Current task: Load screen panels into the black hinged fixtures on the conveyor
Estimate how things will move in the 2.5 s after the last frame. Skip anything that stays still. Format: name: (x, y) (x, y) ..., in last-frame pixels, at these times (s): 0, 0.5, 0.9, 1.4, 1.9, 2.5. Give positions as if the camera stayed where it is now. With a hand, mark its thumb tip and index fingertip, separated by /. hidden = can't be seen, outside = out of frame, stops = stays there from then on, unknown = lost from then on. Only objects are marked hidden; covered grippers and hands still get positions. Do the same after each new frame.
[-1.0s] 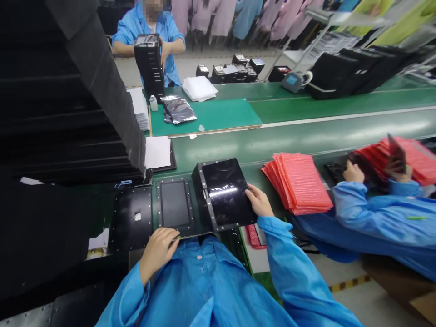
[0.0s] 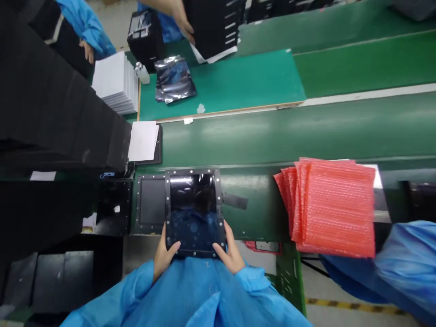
black fixture base with metal studs: (193, 213) (193, 218) (194, 216) (191, 219) (184, 213) (189, 212)
left hand: (176, 243)/(167, 222) (171, 172)/(171, 169) (189, 231)/(188, 215) (193, 259)/(195, 246) (146, 210)/(145, 201) (145, 212)/(146, 201)
right hand: (214, 246)/(221, 221) (206, 171)/(207, 163) (206, 172)/(208, 165) (191, 183)/(183, 183) (192, 213)/(186, 201) (189, 255)/(186, 235)

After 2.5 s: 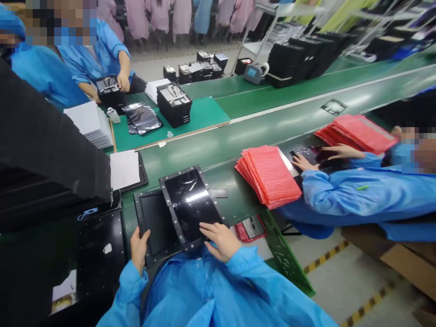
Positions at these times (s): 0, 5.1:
black fixture plate with grey inset: (158, 224) (192, 209)
black fixture cover with white sticker: (102, 254) (153, 238)
left hand: (149, 228)/(145, 221) (130, 232)/(133, 226)
right hand: (206, 244)/(197, 229) (164, 241)/(166, 214)

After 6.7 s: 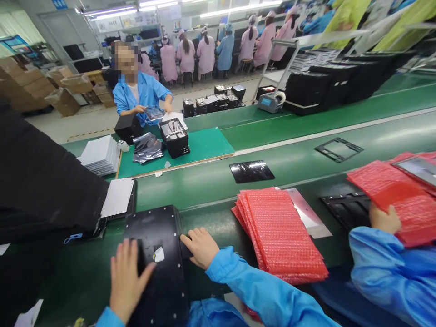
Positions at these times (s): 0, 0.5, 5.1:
black fixture cover with white sticker: (155, 263) (118, 263) hidden
left hand: (154, 262)/(141, 242) (120, 288)/(114, 252) unknown
right hand: (188, 256)/(181, 238) (194, 235)/(194, 222) unknown

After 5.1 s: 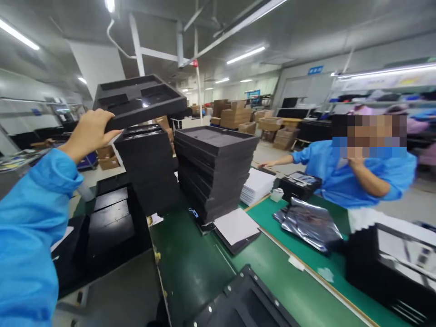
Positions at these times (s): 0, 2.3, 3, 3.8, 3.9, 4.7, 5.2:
black fixture base with metal studs: (245, 304) outside outside outside outside outside outside
left hand: (127, 127)/(115, 117) (181, 300)/(197, 283) (253, 276)/(255, 267) outside outside (209, 298)/(224, 288) (197, 322)/(217, 304)

